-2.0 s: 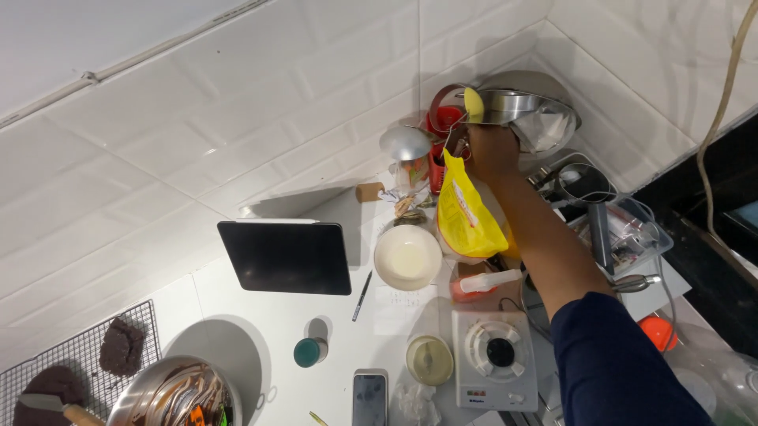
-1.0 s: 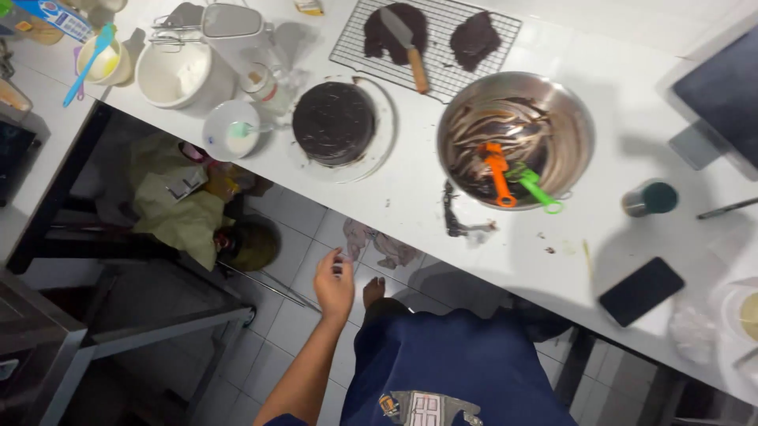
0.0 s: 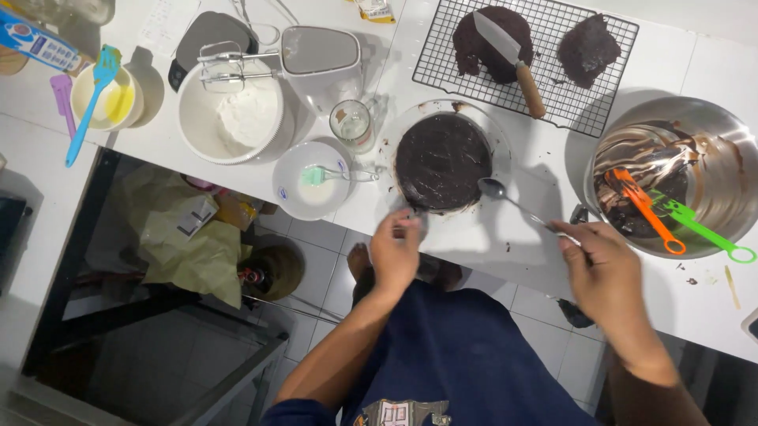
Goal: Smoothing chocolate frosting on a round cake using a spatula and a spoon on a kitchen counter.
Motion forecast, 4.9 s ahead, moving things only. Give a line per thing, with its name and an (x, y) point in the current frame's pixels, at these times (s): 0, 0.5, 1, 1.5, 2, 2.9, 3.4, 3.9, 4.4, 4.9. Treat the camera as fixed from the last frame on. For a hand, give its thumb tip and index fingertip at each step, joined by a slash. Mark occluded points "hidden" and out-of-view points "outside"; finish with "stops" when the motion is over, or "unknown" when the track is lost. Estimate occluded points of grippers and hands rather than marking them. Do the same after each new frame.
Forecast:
long metal spoon: (527, 211) (553, 180) (560, 181) (534, 183) (534, 186) (537, 200) (527, 213) (529, 221) (539, 211) (547, 210)
chocolate cake on white plate: (444, 161) (448, 164) (477, 183) (484, 189) (484, 189) (479, 191) (477, 194) (477, 194) (476, 199) (475, 204)
left hand: (414, 222)/(411, 213) (381, 181)/(384, 183) (423, 216)/(411, 222) (429, 142)/(427, 143) (427, 146)/(425, 150) (409, 176)/(407, 179) (407, 191)/(404, 193) (416, 166)/(413, 168) (431, 157)/(420, 161) (421, 173)/(413, 179)
right hand: (564, 239)/(554, 223) (611, 165)/(606, 171) (610, 174)/(608, 178) (580, 176)/(581, 166) (579, 180)/(579, 172) (578, 200)/(581, 193) (558, 218)/(561, 215) (564, 231)/(566, 227) (577, 219)/(577, 217) (598, 221)/(595, 214)

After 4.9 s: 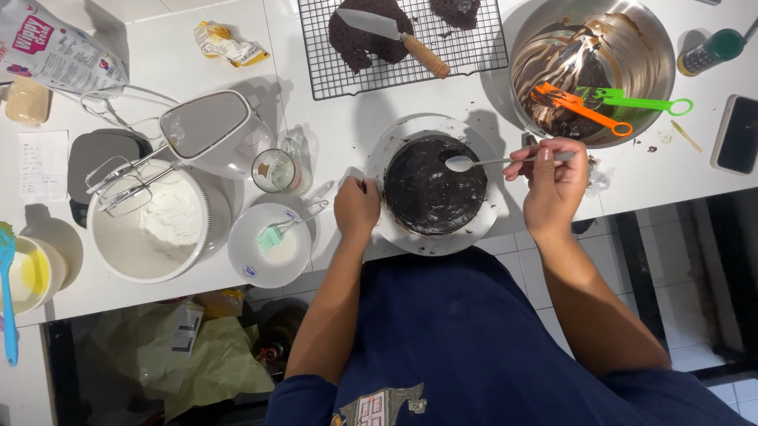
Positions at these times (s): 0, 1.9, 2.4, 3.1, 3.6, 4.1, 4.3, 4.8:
long metal spoon: (500, 161) (491, 182) (474, 147) (447, 140) (437, 152) (431, 175) (448, 148) (435, 149)
chocolate cake on white plate: (435, 185) (430, 167) stops
right hand: (550, 148)/(544, 143) (528, 181)/(537, 188) (513, 144)/(525, 149) (476, 140)/(484, 146) (463, 150)/(471, 155) (469, 160)/(476, 164) (484, 146)/(491, 150) (468, 145)/(476, 148)

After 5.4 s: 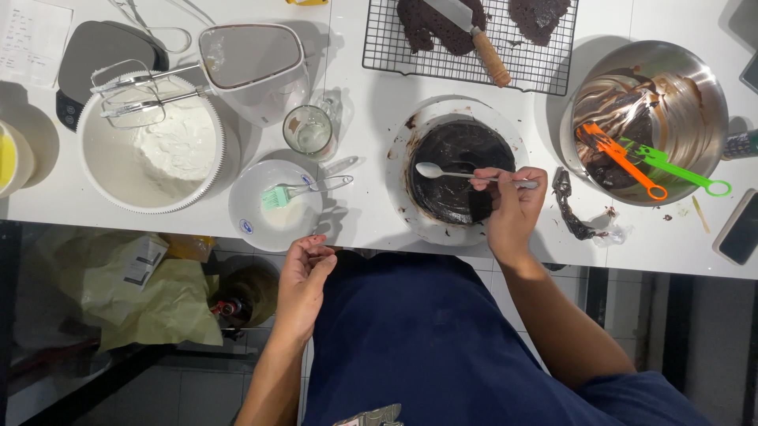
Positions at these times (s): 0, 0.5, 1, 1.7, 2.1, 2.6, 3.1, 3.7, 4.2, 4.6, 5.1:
long metal spoon: (469, 176) (482, 194) (528, 198) (474, 158) (477, 181) (503, 195) (527, 196) (554, 182) (562, 168) (545, 153) (502, 154)
left hand: (333, 256)/(325, 239) (350, 254)/(342, 236) (381, 257)/(372, 241) (351, 275)/(340, 258) (360, 273)/(349, 256) (378, 271)/(366, 255) (387, 265)/(375, 247) (392, 264)/(383, 245) (388, 265)/(378, 245) (371, 268)/(360, 249) (357, 272)/(345, 253)
right hand: (509, 173)/(516, 176) (522, 184)/(528, 179) (562, 182)/(571, 173) (513, 145)/(517, 143) (513, 163)/(516, 155) (535, 175)/(536, 164) (563, 177)/(565, 170) (597, 168)/(600, 164) (602, 164)/(606, 166) (583, 154)/(585, 157) (540, 152)/(541, 155)

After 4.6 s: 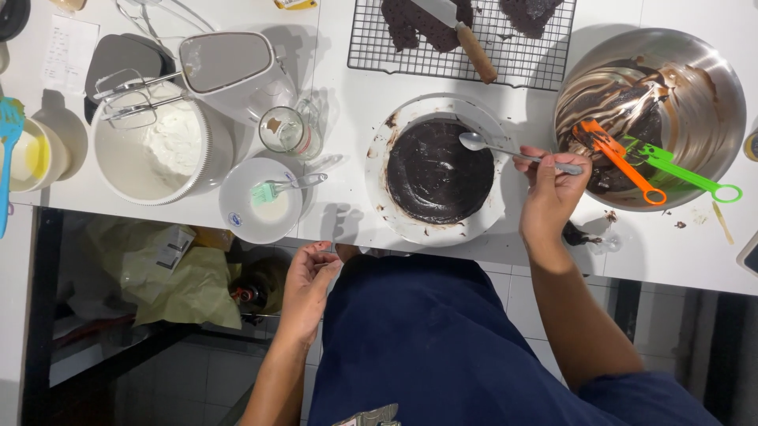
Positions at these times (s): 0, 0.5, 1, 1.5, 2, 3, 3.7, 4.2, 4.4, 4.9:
long metal spoon: (514, 153) (469, 154) (473, 189) (512, 181) (476, 156) (482, 188) (520, 207) (454, 243) (406, 246) (441, 245)
orange plastic spatula: (622, 161) (622, 161) (622, 161) (622, 161) (622, 161) (622, 161) (622, 161) (622, 161) (613, 150) (642, 150)
green plastic spatula: (688, 175) (688, 175) (688, 175) (688, 175) (688, 175) (688, 175) (688, 175) (688, 175) (643, 151) (662, 164)
left hand: (338, 264)/(330, 244) (324, 267)/(316, 248) (332, 263)/(325, 243) (342, 257)/(335, 237) (331, 258)/(324, 239) (339, 257)/(334, 237) (468, 253)/(477, 234) (458, 262)/(473, 270) (413, 269)/(428, 266) (455, 266)/(464, 261)
right hand: (553, 154)/(556, 157) (505, 152)/(509, 155) (512, 179)/(516, 181) (552, 177)/(557, 178) (511, 157)/(516, 159) (519, 183)/(523, 184) (561, 232)/(567, 240) (570, 259)/(575, 257) (620, 179)/(642, 175) (706, 147)/(689, 163)

